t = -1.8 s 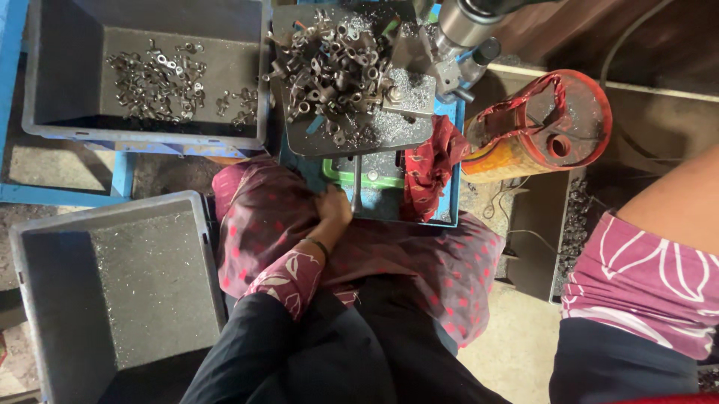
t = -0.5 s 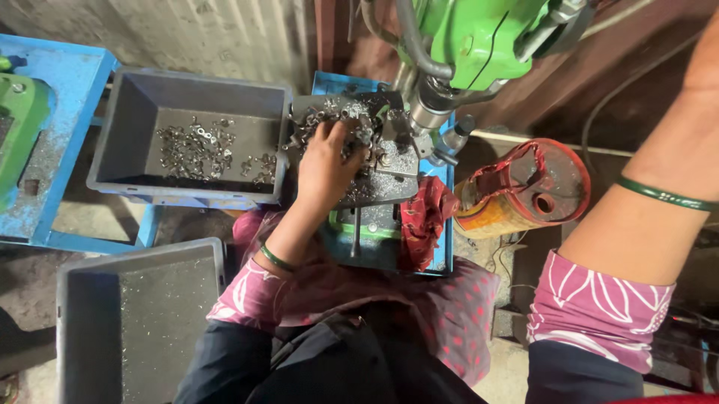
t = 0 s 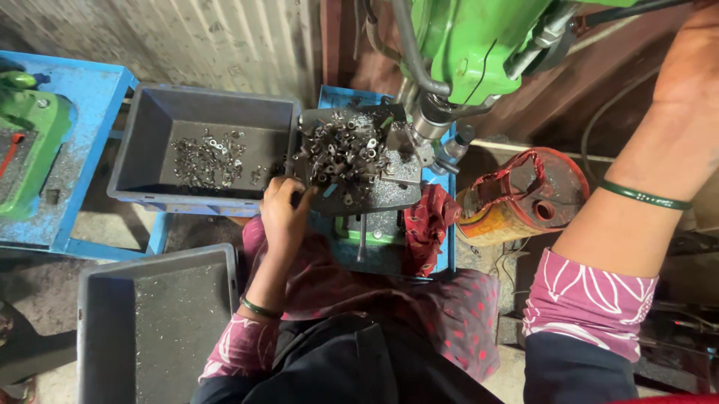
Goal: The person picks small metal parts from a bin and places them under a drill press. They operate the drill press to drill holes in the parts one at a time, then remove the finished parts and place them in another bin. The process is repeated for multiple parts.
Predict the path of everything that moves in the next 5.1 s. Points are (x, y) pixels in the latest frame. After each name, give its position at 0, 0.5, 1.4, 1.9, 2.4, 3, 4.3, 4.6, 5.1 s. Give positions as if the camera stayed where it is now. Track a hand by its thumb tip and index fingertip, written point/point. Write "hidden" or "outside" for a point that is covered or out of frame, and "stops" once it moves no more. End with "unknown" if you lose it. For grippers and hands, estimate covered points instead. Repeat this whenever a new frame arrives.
drill press feed lever: hidden (672, 0) (673, 9) (684, 7) (685, 5) (674, 57) (628, 121) (643, 106) outside
small metal ring part: hidden hidden (349, 159) (393, 151) (403, 151) (406, 149) (402, 147) (404, 146) (394, 152)
left hand: (311, 189)/(302, 188) (359, 165)/(354, 148) (355, 174)/(351, 153) (391, 160)/(389, 147) (398, 159)/(394, 150) (401, 155)/(399, 146) (399, 154)/(398, 145) (394, 155)/(394, 144) (393, 151)/(385, 149)

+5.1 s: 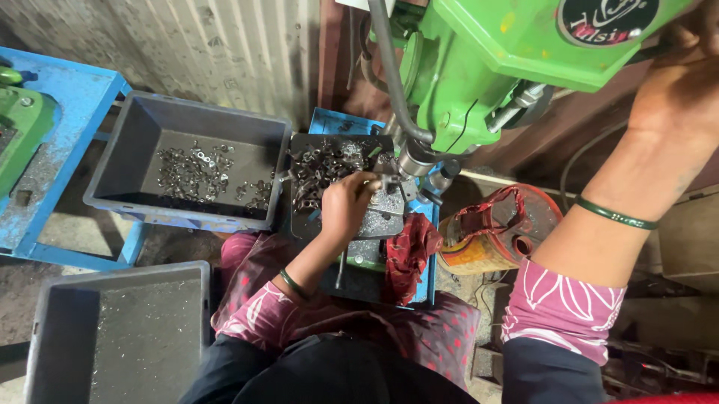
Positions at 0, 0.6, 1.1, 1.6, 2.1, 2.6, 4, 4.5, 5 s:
drill press feed lever: (657, 50) (660, 54) (621, 148) (597, 176) (631, 133) (656, 69) (599, 167) (596, 179) (654, 52)
left hand: (378, 183)/(371, 180) (383, 194)/(379, 182) (382, 189)/(382, 169) (368, 188)/(380, 167) (371, 185)/(373, 169) (322, 173)/(311, 153) (393, 188)/(382, 178) (392, 189)/(383, 179) (384, 174)/(373, 183)
right hand: outside/(718, 48) outside/(718, 60) outside/(662, 205) (696, 264)/(629, 236) outside/(677, 179) outside/(679, 103) (706, 230)/(646, 222) (698, 255)/(628, 241) outside/(699, 23)

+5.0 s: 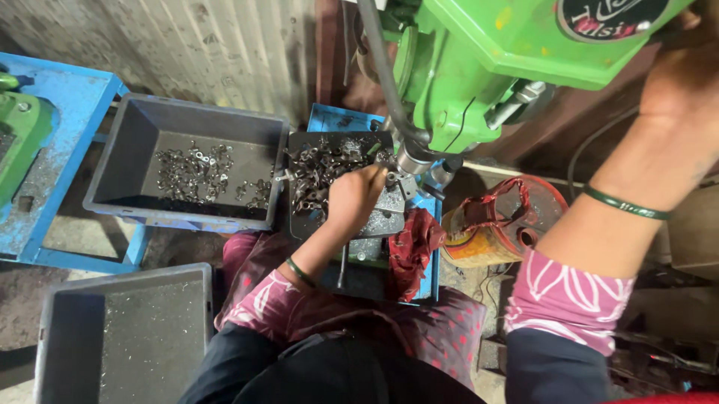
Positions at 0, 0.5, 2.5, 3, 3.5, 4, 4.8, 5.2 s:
drill press feed lever: (663, 37) (657, 43) hidden (653, 68) (648, 65) (604, 170) (646, 44) (629, 108)
small metal ring part: hidden hidden (274, 166) (386, 176) (390, 179) (391, 177) (388, 178) (384, 179)
left hand: (383, 172)/(373, 181) (384, 191)/(378, 180) (281, 174)/(272, 164) (388, 185)/(381, 169) (394, 188)/(385, 174) (390, 184)/(382, 172) (382, 174)/(373, 181) (375, 183)/(370, 175)
right hand: outside/(711, 6) outside/(715, 40) unknown

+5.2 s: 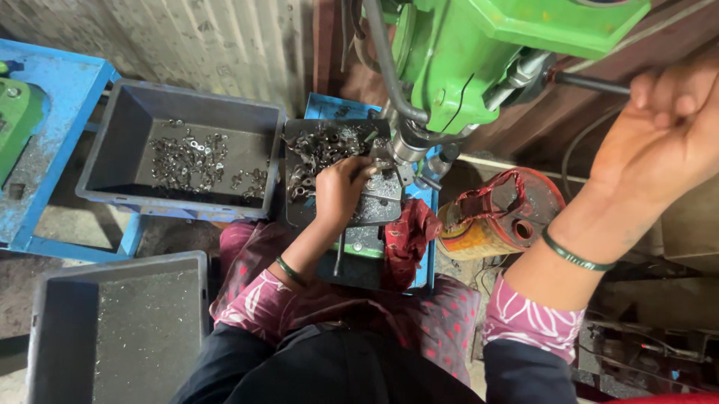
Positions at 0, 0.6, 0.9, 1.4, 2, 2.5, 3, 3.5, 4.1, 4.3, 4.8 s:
drill press feed lever: (627, 91) (653, 47) (643, 70) (636, 91) (646, 85) (594, 146) (646, 68) (636, 64) (641, 67) (643, 68) (598, 145)
left hand: (371, 170)/(366, 162) (376, 176)/(373, 165) (378, 176)/(375, 164) (376, 173)/(377, 160) (379, 171)/(382, 159) (355, 170)/(357, 149) (374, 169)/(370, 156) (351, 174)/(340, 160) (371, 177)/(365, 164) (386, 173)/(379, 162) (385, 169)/(381, 159)
right hand: outside/(688, 99) outside outside/(713, 81) outside/(689, 134) outside/(694, 133) (713, 229)/(626, 206) outside/(691, 120) outside/(679, 110) outside/(683, 116) outside/(689, 116) outside/(644, 196)

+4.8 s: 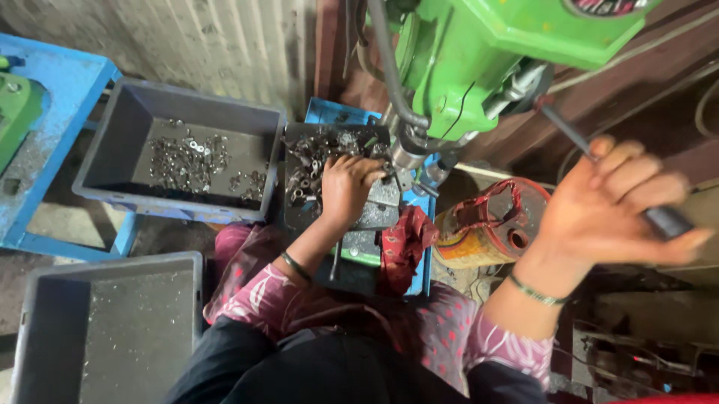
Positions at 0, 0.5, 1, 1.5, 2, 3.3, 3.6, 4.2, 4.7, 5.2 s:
drill press feed lever: (593, 155) (595, 156) (644, 74) (640, 77) (640, 79) (589, 158) (589, 162) (640, 57) (641, 61) (636, 62)
small metal ring part: (385, 168) (386, 167) (380, 166) (379, 172) (377, 180) (384, 166) (384, 166) hidden hidden hidden
left hand: (384, 174)/(380, 164) (379, 172)/(379, 165) (372, 168)/(367, 165) (371, 182)/(368, 172) (372, 189)/(369, 182) (374, 179)/(377, 158) (350, 175)/(353, 160) (327, 156)/(319, 144) (366, 173)/(357, 164) (380, 181)/(377, 160)
right hand: outside/(638, 206) (714, 237)/(630, 212) outside/(696, 111) outside/(687, 120) outside/(691, 121) (705, 245)/(619, 217) (699, 248)/(617, 218) outside/(702, 86) outside/(702, 90) outside/(700, 92)

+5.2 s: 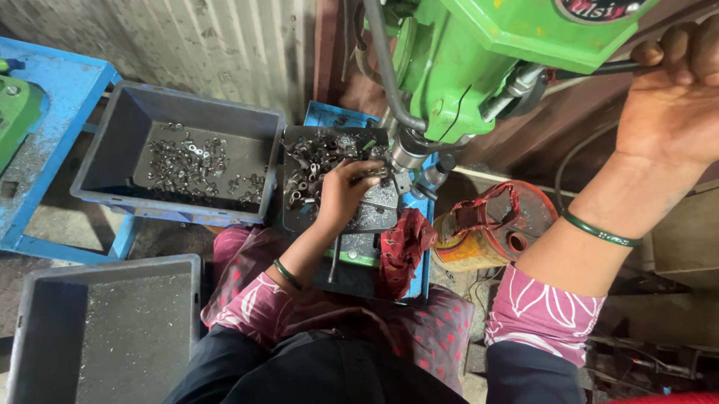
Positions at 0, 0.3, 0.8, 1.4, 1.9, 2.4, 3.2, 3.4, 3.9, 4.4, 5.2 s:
drill press feed lever: (631, 66) (632, 66) (626, 126) (586, 161) (634, 80) (584, 165) (636, 62) (635, 62) (633, 63) (612, 152) (592, 167)
left hand: (379, 184)/(375, 163) (383, 184)/(373, 164) (388, 178)/(374, 158) (339, 164)/(321, 141) (353, 172)/(345, 141) (342, 170)/(334, 144) (375, 166)/(372, 182) (368, 178)/(365, 180) (384, 185)/(380, 174) (377, 178)/(375, 169) (380, 178)/(377, 168)
right hand: outside/(694, 96) outside/(695, 96) outside/(669, 171) (702, 249)/(620, 217) outside/(690, 120) (688, 250)/(610, 219) outside/(705, 80) outside/(709, 79) outside/(708, 82) outside/(659, 211) (688, 241)/(633, 227)

